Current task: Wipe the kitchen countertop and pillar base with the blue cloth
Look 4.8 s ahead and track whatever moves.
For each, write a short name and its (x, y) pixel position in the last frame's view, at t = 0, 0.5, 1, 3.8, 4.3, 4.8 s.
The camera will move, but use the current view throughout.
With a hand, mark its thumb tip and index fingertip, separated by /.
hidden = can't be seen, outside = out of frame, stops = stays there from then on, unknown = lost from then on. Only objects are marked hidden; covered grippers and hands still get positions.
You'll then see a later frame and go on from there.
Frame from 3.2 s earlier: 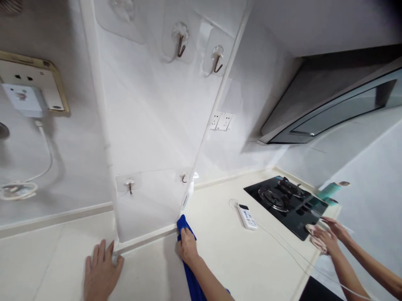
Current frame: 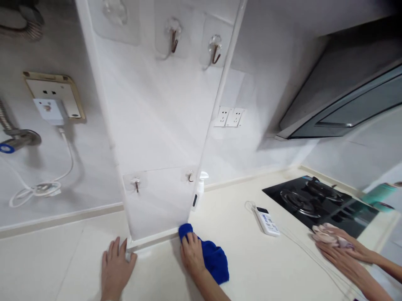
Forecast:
blue cloth: (212, 258) (217, 260) hidden (224, 257) (228, 260) (239, 282)
right hand: (184, 246)/(180, 240) (189, 237)/(186, 231) unknown

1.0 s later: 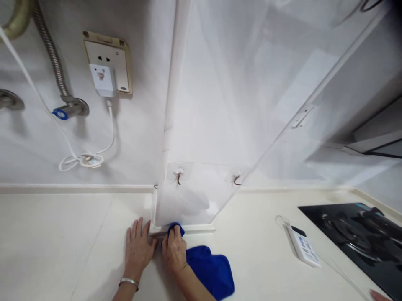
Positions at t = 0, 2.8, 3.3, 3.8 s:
blue cloth: hidden (245, 267) (250, 272) outside

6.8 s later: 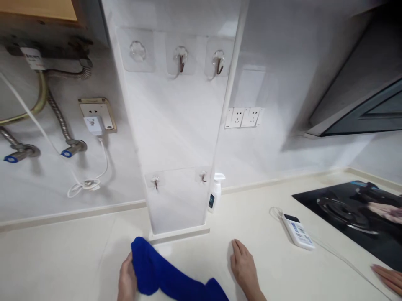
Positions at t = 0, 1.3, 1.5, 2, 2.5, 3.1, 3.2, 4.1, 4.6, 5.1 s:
blue cloth: (171, 278) (183, 281) (182, 279) (185, 281) (184, 279) (182, 279) (182, 281) (201, 281) (204, 280) (205, 288)
left hand: (130, 253)/(140, 248) (151, 235)/(150, 232) (152, 243)/(152, 238) (156, 244)/(154, 240) (156, 236)/(152, 231) (150, 248)/(152, 238) (152, 245)/(153, 238) (196, 234)/(194, 228) (208, 231)/(208, 226) (209, 250)/(207, 241)

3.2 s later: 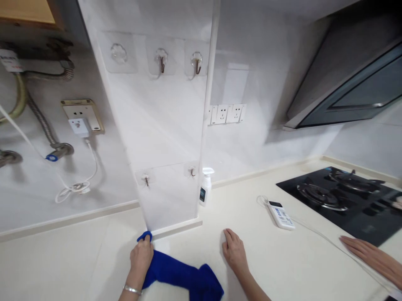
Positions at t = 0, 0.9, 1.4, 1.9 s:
blue cloth: (179, 273) (197, 271) (199, 270) (201, 277)
left hand: (148, 243)/(148, 237) (190, 228)/(188, 223) (202, 224)/(202, 219) (203, 242)/(200, 234)

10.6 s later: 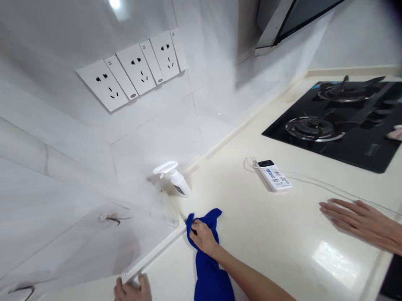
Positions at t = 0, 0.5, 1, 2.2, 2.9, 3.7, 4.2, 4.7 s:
blue cloth: (209, 266) (207, 262) (206, 262) (197, 290) (198, 287) (197, 288) (194, 274) (198, 295)
right hand: (191, 230)/(192, 237) (184, 218)/(190, 223) (182, 212)/(183, 219) (177, 248)/(175, 252) (172, 251)/(172, 253) (178, 245)/(179, 247) (164, 259)/(162, 262) (171, 249)/(173, 254)

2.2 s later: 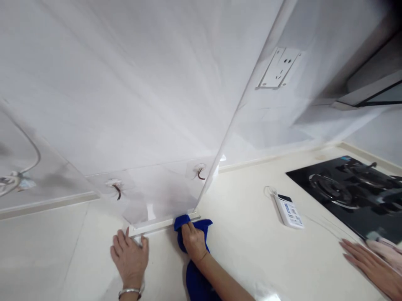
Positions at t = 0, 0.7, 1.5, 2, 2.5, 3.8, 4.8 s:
blue cloth: (197, 269) (200, 266) (198, 268) (194, 256) (193, 274) (220, 291) (222, 287)
left hand: (141, 238)/(126, 230) (141, 239)/(126, 230) (140, 239)/(126, 231) (141, 239)/(126, 230) (141, 239)/(125, 231) (142, 229)/(131, 221) (142, 230)/(130, 222)
right hand: (187, 227)/(182, 229) (183, 227)/(179, 230) (189, 224)/(187, 227) (168, 231)/(164, 233) (179, 226)/(178, 231) (225, 262)/(224, 253) (227, 262)/(227, 255)

